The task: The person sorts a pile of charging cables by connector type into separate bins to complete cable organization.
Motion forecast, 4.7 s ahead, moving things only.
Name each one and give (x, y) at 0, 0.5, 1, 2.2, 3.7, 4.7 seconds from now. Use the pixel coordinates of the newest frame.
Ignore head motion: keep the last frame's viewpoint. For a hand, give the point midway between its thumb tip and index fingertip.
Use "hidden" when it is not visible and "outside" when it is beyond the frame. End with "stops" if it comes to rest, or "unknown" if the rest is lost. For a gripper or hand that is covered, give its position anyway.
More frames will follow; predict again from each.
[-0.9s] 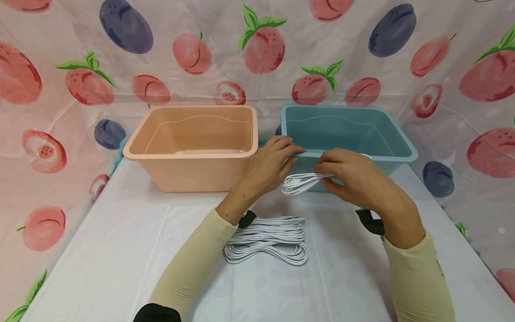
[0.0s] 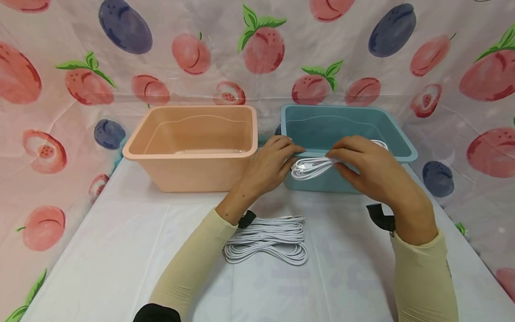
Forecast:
coiled white charging cable: (339, 159) (342, 150) (348, 143) (346, 142) hidden hidden
right hand: (332, 165) (338, 152) (343, 144) (343, 142) (318, 158) (295, 176)

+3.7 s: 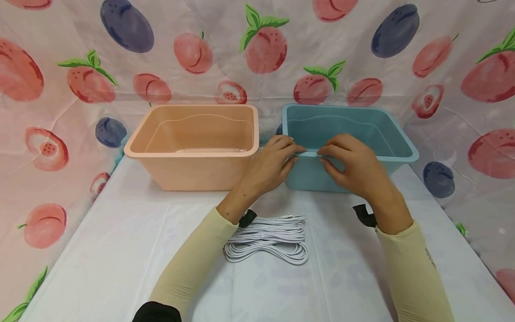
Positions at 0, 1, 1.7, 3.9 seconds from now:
right hand: (321, 159) (298, 178) (282, 192) (269, 222)

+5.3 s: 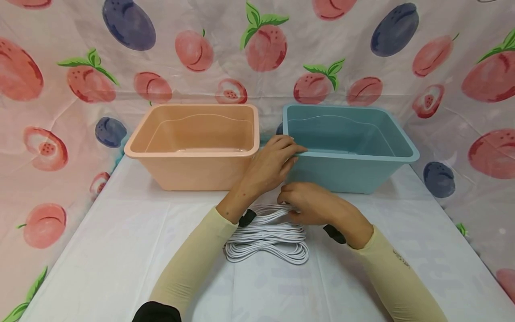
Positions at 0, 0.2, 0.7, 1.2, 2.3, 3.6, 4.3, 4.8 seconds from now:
coiled white charging cable: (287, 210) (291, 208) (305, 199) (315, 191) (335, 172) (356, 142) (359, 140) hidden
right hand: (287, 209) (290, 208) (303, 199) (314, 193) (334, 176) (355, 143) (360, 141) (360, 140)

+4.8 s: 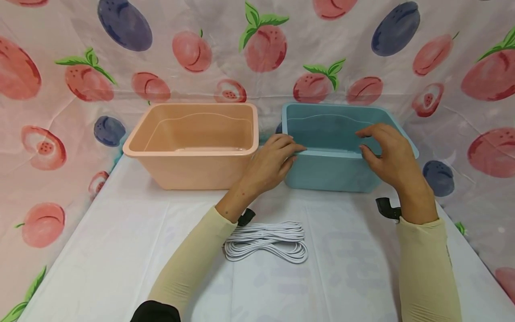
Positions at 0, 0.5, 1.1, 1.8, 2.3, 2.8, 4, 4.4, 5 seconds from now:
right hand: (359, 141) (349, 149) (330, 164) (310, 185) (297, 196) (288, 205) (276, 223) (273, 229) (271, 229)

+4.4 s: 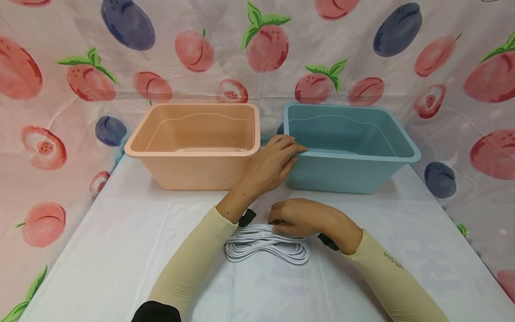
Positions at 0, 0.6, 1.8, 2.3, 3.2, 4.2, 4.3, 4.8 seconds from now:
coiled white charging cable: (270, 228) (270, 228) (274, 226) (279, 221) (296, 209) (310, 196) (312, 194) (320, 184)
right hand: (274, 230) (272, 229) (274, 227) (281, 227) (297, 211) (311, 197) (311, 197) (318, 187)

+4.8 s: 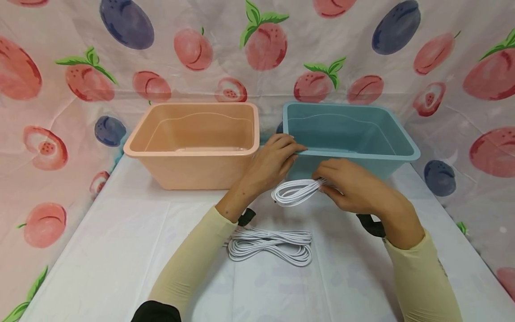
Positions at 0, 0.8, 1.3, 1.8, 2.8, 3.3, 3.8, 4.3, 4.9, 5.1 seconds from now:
coiled white charging cable: (319, 183) (331, 168) (339, 155) (348, 146) (360, 139) (359, 141) hidden hidden hidden hidden
right hand: (317, 186) (330, 170) (339, 155) (348, 146) (363, 138) (359, 140) (350, 144) (338, 152) (316, 166) (312, 170)

